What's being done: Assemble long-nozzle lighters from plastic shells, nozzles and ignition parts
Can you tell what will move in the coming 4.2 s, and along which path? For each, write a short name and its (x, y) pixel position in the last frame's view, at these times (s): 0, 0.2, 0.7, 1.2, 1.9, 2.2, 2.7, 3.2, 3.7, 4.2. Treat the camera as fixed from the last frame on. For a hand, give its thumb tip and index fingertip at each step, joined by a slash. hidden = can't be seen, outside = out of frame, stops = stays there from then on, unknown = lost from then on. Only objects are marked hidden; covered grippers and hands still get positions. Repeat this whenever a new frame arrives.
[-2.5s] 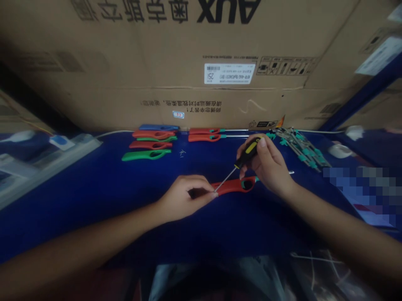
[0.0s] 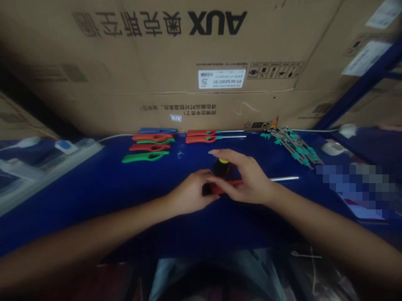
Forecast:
black and yellow screwdriver: (222, 168) (225, 165) (229, 158) (229, 159) (224, 169) (228, 169) (222, 165) (229, 161) (237, 161) (227, 159)
right hand: (213, 180)/(209, 155) (223, 170)/(215, 146) (215, 172)/(219, 142) (223, 167)/(221, 142) (234, 171)/(217, 153) (234, 170)/(218, 156) (229, 169)/(214, 153) (224, 164)/(224, 142) (224, 164)/(223, 152) (227, 157)/(218, 138)

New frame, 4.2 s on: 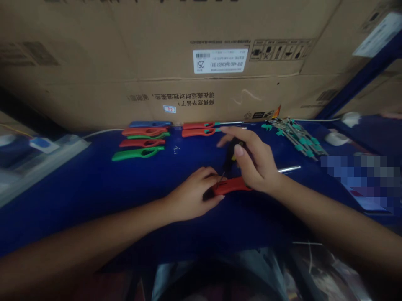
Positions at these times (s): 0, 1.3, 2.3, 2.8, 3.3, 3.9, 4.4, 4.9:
black and yellow screwdriver: (231, 155) (228, 162) (228, 158) (222, 167) (237, 159) (231, 168) (227, 167) (225, 165)
right hand: (230, 152)/(220, 130) (227, 165)/(215, 145) (232, 159)/(214, 140) (226, 170)/(212, 154) (225, 166)/(217, 144) (226, 175)/(213, 159) (230, 168)/(210, 156) (229, 168)/(208, 155)

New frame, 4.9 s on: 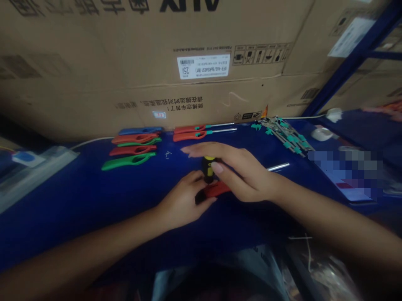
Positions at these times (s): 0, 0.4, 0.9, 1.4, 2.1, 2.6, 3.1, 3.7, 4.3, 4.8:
black and yellow screwdriver: (209, 169) (211, 172) (212, 169) (213, 175) (261, 122) (233, 134) (225, 154) (225, 153) (227, 154) hidden
red long-nozzle lighter: (222, 187) (223, 187) (224, 187) (218, 190) (217, 179) (194, 133) (194, 128) stops
left hand: (215, 196)/(219, 185) (215, 197)/(217, 187) (215, 197)/(217, 187) (214, 196)/(220, 186) (197, 188)/(206, 180) (179, 135)/(184, 127) (181, 129)/(183, 126) (181, 129)/(181, 124) (191, 140)/(193, 136) (185, 138)/(190, 136)
right hand: (213, 171)/(192, 160) (214, 173)/(196, 164) (215, 168)/(196, 158) (208, 184)/(194, 171) (236, 121)/(243, 124) (225, 133)/(223, 133) (221, 156)/(221, 153) (222, 156)/(222, 150) (221, 156)/(221, 148) (234, 155)/(230, 143)

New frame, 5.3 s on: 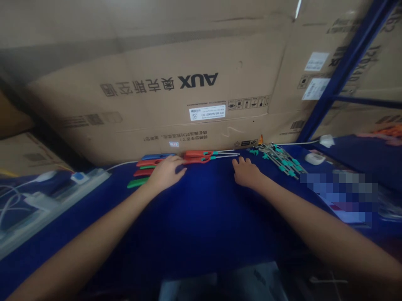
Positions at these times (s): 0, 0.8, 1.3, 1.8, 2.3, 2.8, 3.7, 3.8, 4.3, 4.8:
black and yellow screwdriver: hidden (238, 162) (241, 160) (243, 169) stops
red plastic shell half: (149, 163) (149, 163) (149, 163) (149, 163) (157, 163) (157, 163) (199, 196) (199, 198) (203, 191) (203, 186)
red plastic shell half: hidden hidden hidden hidden hidden hidden (204, 203) (205, 208) (207, 198) (206, 195)
left hand: (185, 168)/(188, 164) (163, 176)/(165, 173) (160, 176)/(160, 172) (160, 172)/(158, 169) (155, 168)/(157, 166) (155, 168)/(156, 169) (200, 204)/(200, 205) (203, 210)/(204, 209) (196, 201)/(199, 188) (196, 201)/(196, 187)
right hand: (238, 173)/(235, 163) (242, 166)/(243, 163) (239, 164)/(244, 157) (236, 164)/(237, 155) (234, 165)/(233, 156) (232, 166)/(231, 158) (214, 202)/(207, 198) (215, 207)/(211, 206) (220, 202)/(225, 198) (221, 179)/(223, 181)

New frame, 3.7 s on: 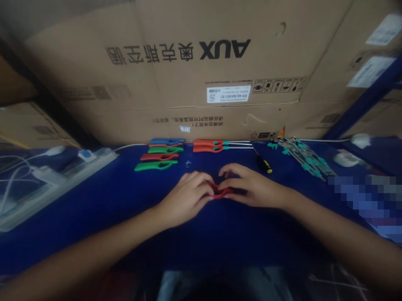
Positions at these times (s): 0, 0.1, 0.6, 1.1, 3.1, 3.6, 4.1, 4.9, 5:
red plastic shell half: (217, 189) (217, 192) (220, 183) (220, 177) (219, 183) (218, 183) (210, 179) stops
red plastic shell half: (217, 196) (217, 200) (219, 189) (218, 187) (219, 199) (219, 199) (209, 196) stops
metal nozzle with ignition wires: hidden hidden hidden hidden hidden (289, 136) (236, 160) (229, 176) (229, 182)
left hand: (212, 195)/(212, 197) (214, 202)/(216, 201) (206, 191)/(210, 178) (206, 191)/(208, 177) (198, 194)/(209, 192) (197, 193)/(207, 191) (187, 194)/(196, 192) (199, 189)/(204, 176) (197, 186)/(203, 177)
right hand: (228, 195)/(221, 191) (228, 200)/(224, 200) (234, 196)/(240, 192) (237, 171)/(239, 173) unknown

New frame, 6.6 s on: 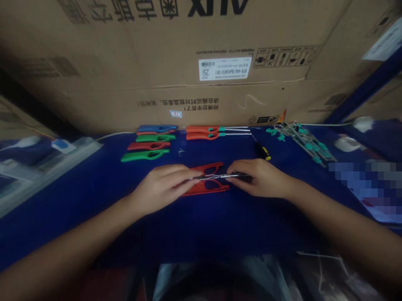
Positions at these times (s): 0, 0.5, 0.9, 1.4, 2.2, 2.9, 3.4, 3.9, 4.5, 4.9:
red plastic shell half: (203, 187) (203, 187) (204, 187) (204, 188) (206, 188) (205, 188) (206, 186) (207, 189) (207, 194) (208, 195)
metal nozzle with ignition wires: (224, 176) (226, 182) (228, 186) (228, 188) (228, 188) (228, 188) (231, 187) (229, 187) (222, 191) (222, 193)
left hand: (195, 182)/(203, 176) (196, 183)/(202, 179) (198, 186)/(204, 185) (200, 186)/(203, 185) (201, 186)/(205, 184) (202, 185)/(203, 186) (203, 190)/(206, 183) (206, 194)/(209, 187) (207, 198)/(213, 188) (209, 199)/(213, 188)
right hand: (230, 179)/(228, 179) (232, 185)/(231, 186) (235, 187)/(230, 190) (235, 188)/(239, 193) (237, 192)/(242, 199) (239, 188)/(241, 197) (242, 191)/(247, 200) (228, 186)/(223, 183) (224, 188)/(221, 191) (227, 190)/(224, 193)

